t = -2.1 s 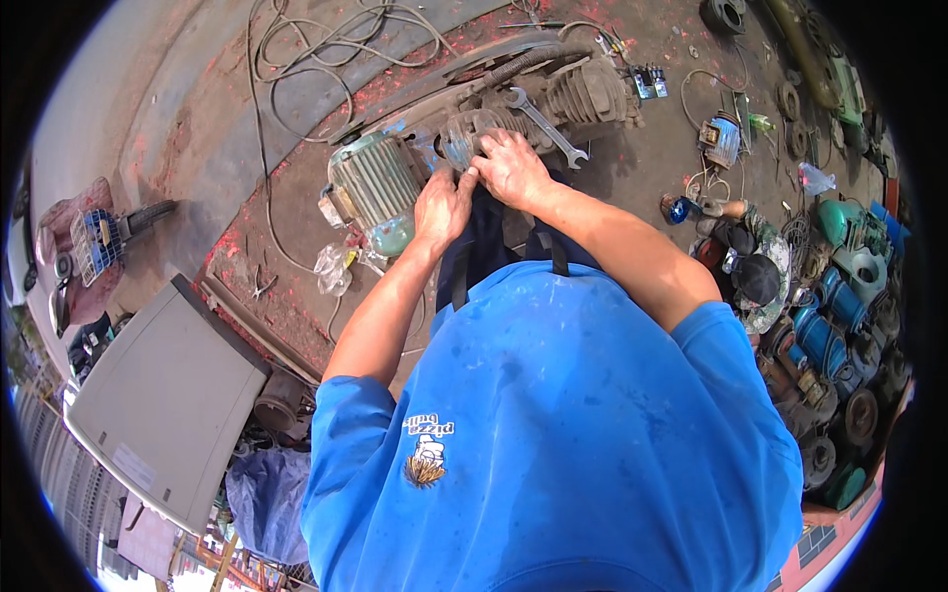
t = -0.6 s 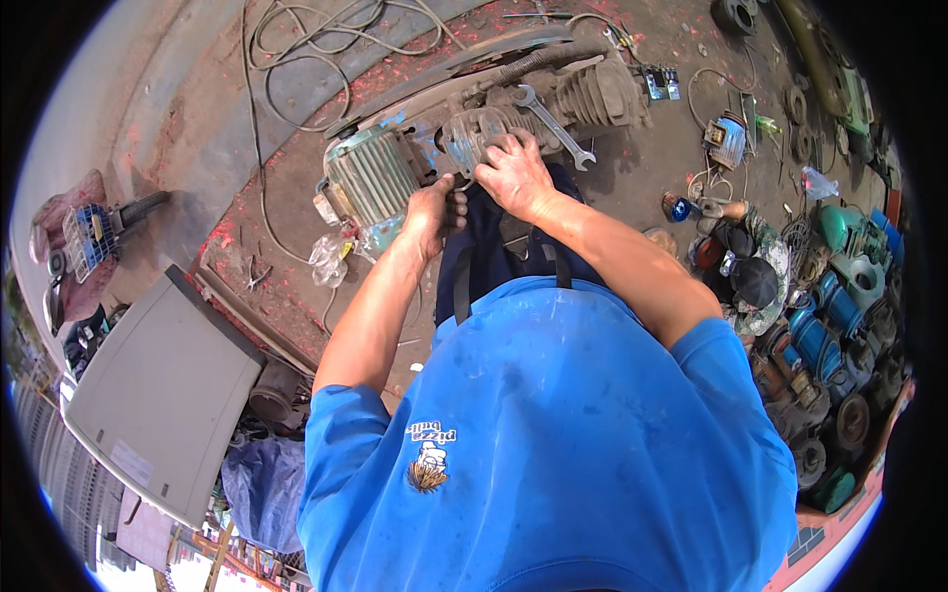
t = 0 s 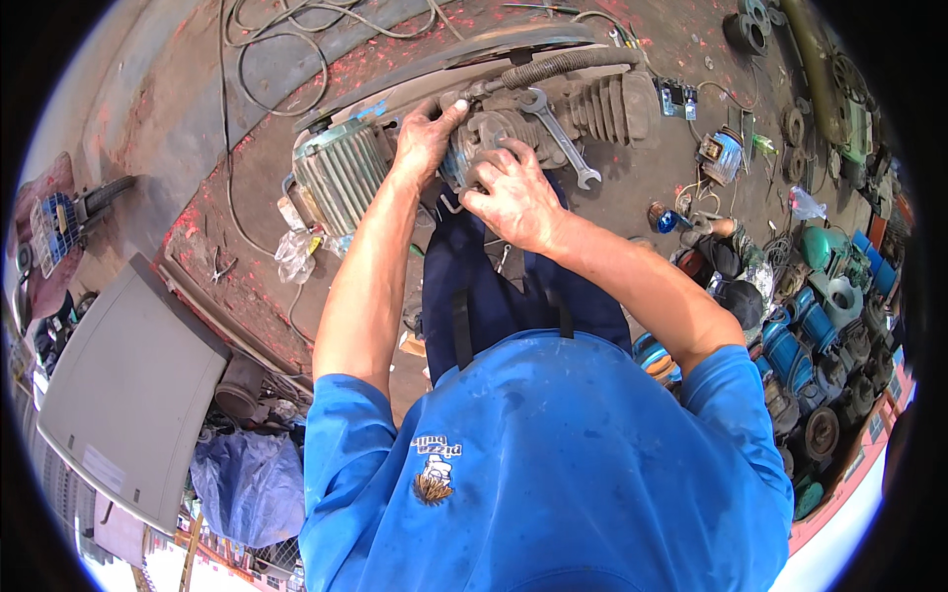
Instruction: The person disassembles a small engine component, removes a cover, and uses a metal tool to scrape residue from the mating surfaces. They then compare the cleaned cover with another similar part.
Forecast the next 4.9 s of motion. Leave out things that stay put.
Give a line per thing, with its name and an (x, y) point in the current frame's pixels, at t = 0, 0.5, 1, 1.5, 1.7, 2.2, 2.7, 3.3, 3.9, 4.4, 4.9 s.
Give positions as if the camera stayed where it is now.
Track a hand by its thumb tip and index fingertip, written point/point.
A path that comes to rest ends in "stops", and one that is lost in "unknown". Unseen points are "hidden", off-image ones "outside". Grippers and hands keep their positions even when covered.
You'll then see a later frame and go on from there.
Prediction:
L-shaped hex key: (450, 204) (453, 209) (458, 226) (464, 246) (459, 236) (448, 210) (448, 209) (478, 170) (469, 163) (457, 160) (453, 161)
left hand: (465, 106)/(455, 103) (458, 103)/(456, 105) (455, 99)/(449, 99) (440, 107)/(443, 107) (425, 123)/(431, 125) (489, 134)/(437, 118) (445, 141)/(426, 122) (444, 136)/(437, 119) (443, 124)/(438, 113) stops
right hand: (482, 206)/(475, 198) (480, 211)/(465, 196) (464, 212)/(467, 204) (467, 229)/(473, 221) (466, 230)/(476, 222) (471, 228)/(469, 216) (476, 214)/(477, 206) (485, 183)/(470, 172) (480, 177)/(457, 167) (480, 169)/(462, 156) (476, 174)/(464, 156)

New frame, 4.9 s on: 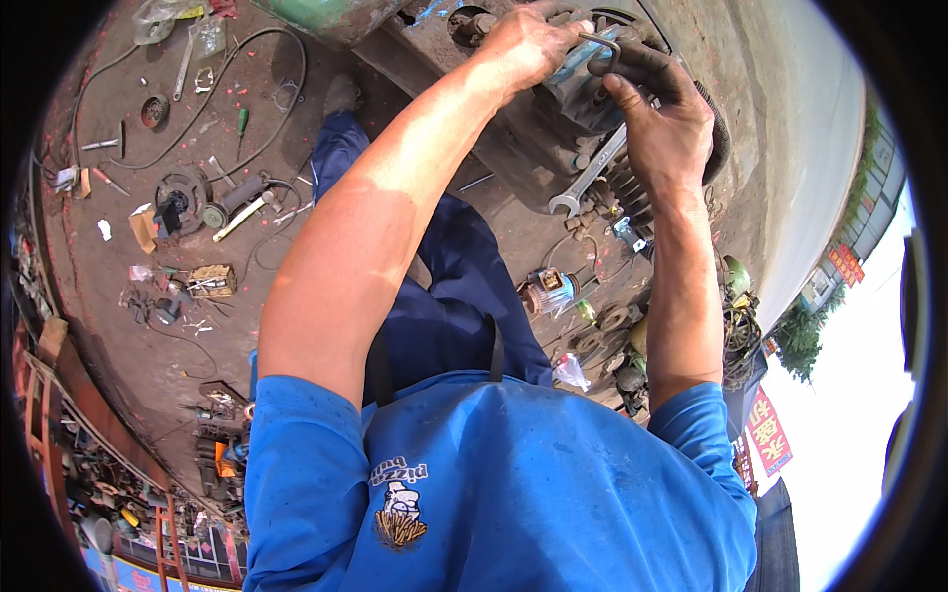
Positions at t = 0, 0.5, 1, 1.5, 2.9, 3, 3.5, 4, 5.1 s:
finned blue-grey cylinder head cover: (584, 71) (583, 64) (586, 69) (607, 72) (595, 56) (592, 54) (588, 50) (596, 57) (579, 35)
L-shaped hex key: (603, 44) (600, 41) (706, 95) (629, 147) (599, 139) (597, 138) (601, 139) (596, 141) (589, 151)
left hand: (590, 26)/(568, 12) (589, 26)/(568, 12) (579, 23)/(569, 14) (611, 103)/(557, 1) (605, 47)/outside (604, 43)/outside (592, 32)/outside (611, 47)/outside outside
right hand: (599, 77)/(615, 57) (601, 78)/(608, 52) (650, 103)/(666, 93) (611, 151)/(624, 120) (582, 139)/(620, 110) (580, 137)/(618, 108) (585, 134)/(621, 108) (583, 136)/(615, 108) (567, 135)/(615, 108)

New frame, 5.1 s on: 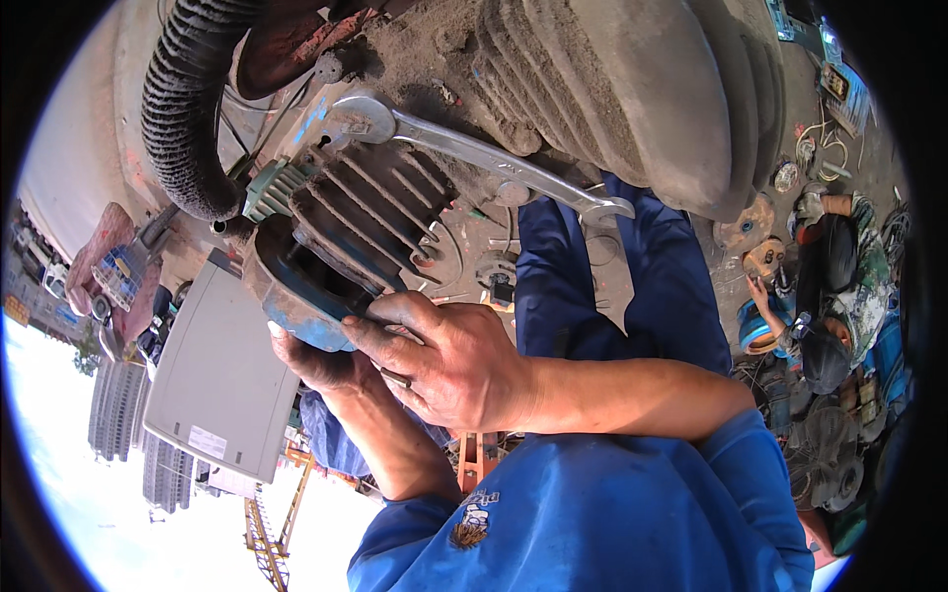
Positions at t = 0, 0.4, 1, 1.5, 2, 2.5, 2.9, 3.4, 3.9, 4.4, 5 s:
finned blue-grey cylinder head cover: (301, 289) (302, 289) (301, 286) (311, 284) (317, 269) (329, 256) (331, 250) (332, 247) (292, 313) (334, 297) (312, 309)
L-shaped hex key: (394, 376) (403, 371) (405, 370) (441, 353) (413, 321) (385, 286) (380, 279) (379, 275) (230, 408) (297, 305) (281, 322)
left hand: (268, 328)/(289, 257) (276, 321)/(294, 254) (274, 321)/(293, 250) (281, 313)/(283, 241) (301, 314)/(287, 229) (354, 293)/(334, 284) (356, 284)/(342, 272) (358, 282)/(344, 269) (372, 283)/(336, 264) (359, 282)/(334, 266) (350, 274)/(333, 275)
right hand: (387, 371)/(345, 322) (401, 367)/(352, 318) (399, 364)/(350, 316) (429, 347)/(400, 318) (380, 349)/(373, 288) (375, 304)/(386, 274) (370, 296)/(397, 255) (371, 295)/(403, 259) (249, 392)/(240, 364) (312, 305)/(294, 297) (315, 343)/(281, 330)

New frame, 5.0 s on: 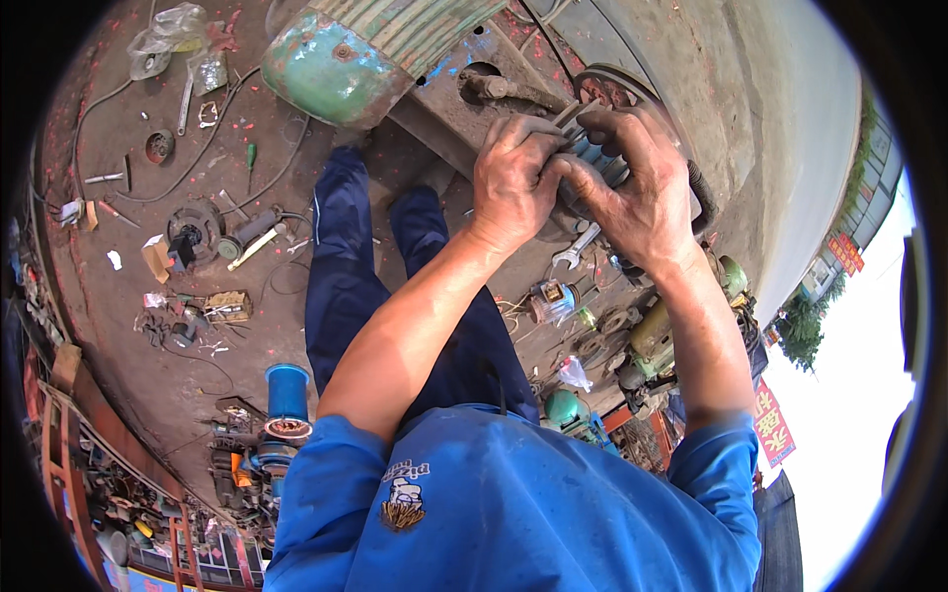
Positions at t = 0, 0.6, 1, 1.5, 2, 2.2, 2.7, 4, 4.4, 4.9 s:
finned blue-grey cylinder head cover: (585, 155) (562, 164) (587, 160) (573, 167) (567, 155) (563, 146) (578, 139) (601, 150) (593, 141) (577, 152)
L-shaped hex key: (575, 112) (563, 122) (556, 129) (549, 146) (556, 140) (554, 135) (548, 128) (679, 200) (681, 189) (656, 200)
left hand: (561, 162)/(562, 147) (557, 163)/(554, 145) (559, 155)/(549, 144) (554, 153)/(560, 141) (562, 150)/(550, 148) (561, 154)/(557, 145) (548, 152)/(547, 139) (597, 160)/(572, 112) (582, 145)/(556, 93) (561, 161)/(538, 114)
right hand: (570, 164)/(591, 129) (564, 173)/(544, 137) (569, 165)/(581, 125) (552, 159)/(557, 133) (545, 159)/(567, 134) (544, 151)/(568, 133) (541, 151)/(571, 143) (659, 187)/(652, 186) (658, 176)/(653, 171) (635, 188)/(630, 184)

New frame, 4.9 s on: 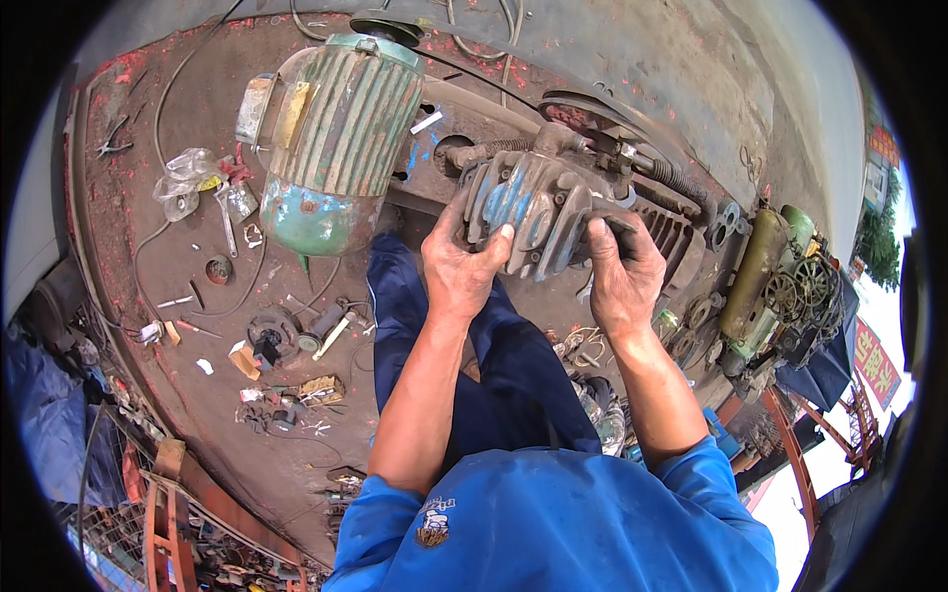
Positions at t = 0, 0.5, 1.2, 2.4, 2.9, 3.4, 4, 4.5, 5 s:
finned blue-grey cylinder head cover: (526, 212) (493, 216) (355, 222) (350, 298) (425, 397) (453, 454) (450, 512) (411, 531) (362, 516)
L-shaped hex key: (619, 225) (582, 229) (500, 290) (485, 290) (626, 409) (639, 470) (580, 552) (551, 578) (502, 558)
round slotted valve plate: hidden hidden hidden (447, 316) (566, 451) (578, 502) (549, 558) (512, 578) (464, 566)
grey gasket with crossbar: hidden hidden (412, 233) (387, 293) (476, 346) (488, 389) (452, 464) (413, 483) (372, 470)
left hand: (512, 228)/(486, 185) (461, 224)/(453, 188) (360, 214)/(373, 181) (360, 291)/(397, 258) (445, 403)/(498, 368) (474, 464)/(534, 425) (434, 527)/(493, 507) (397, 552)/(449, 528) (344, 533)/(390, 518)
right hand: (591, 224)/(589, 219) (548, 233)/(552, 224) (481, 286)/(476, 280) (470, 314)/(456, 281) (603, 442)/(575, 412) (614, 503)/(588, 465) (556, 570)/(536, 542) (520, 589)/(505, 566) (470, 580)/(461, 539)

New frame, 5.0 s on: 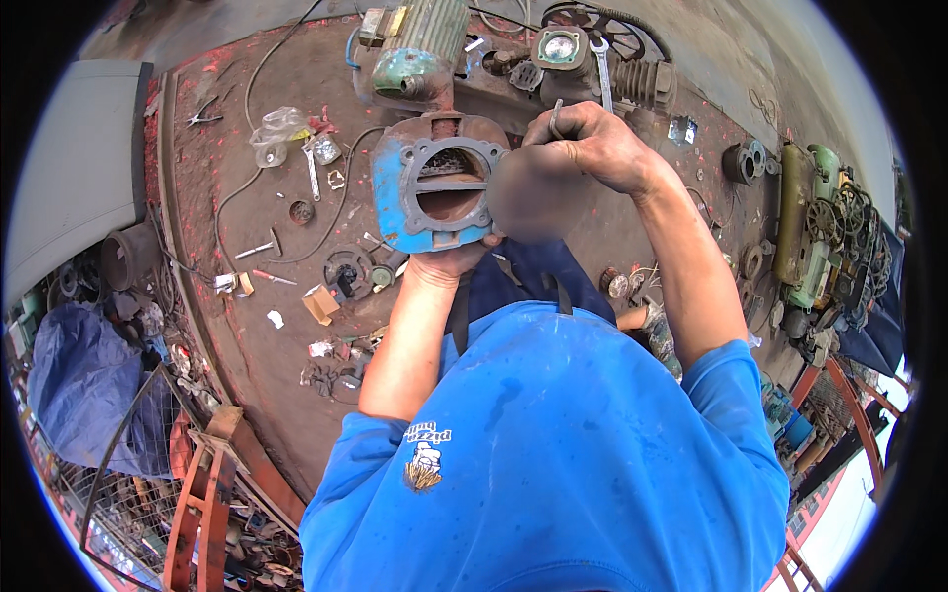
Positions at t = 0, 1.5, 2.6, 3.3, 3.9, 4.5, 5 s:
finned blue-grey cylinder head cover: (437, 184) (428, 174) hidden hidden (420, 173) stops
L-shaped hex key: (555, 120) (507, 148) (506, 147) (518, 141) (502, 149) (483, 165) (479, 167)
round slotted valve plate: (533, 192) (496, 169) (491, 169) (491, 154) (477, 156) (424, 174) (423, 174)
left hand: (418, 185)/(463, 159) (417, 172)/(438, 171) (468, 167)/(476, 169) (479, 160)/(485, 160) (465, 147)/(466, 152) (414, 171)/(414, 175) (413, 171)/(413, 174)
right hand: (536, 162)/(524, 152) (499, 156)/(498, 160) (497, 155)/(494, 156) (508, 147)/(505, 148) (492, 157)/(495, 161) (482, 174)/(483, 177) (478, 175)/(480, 179)

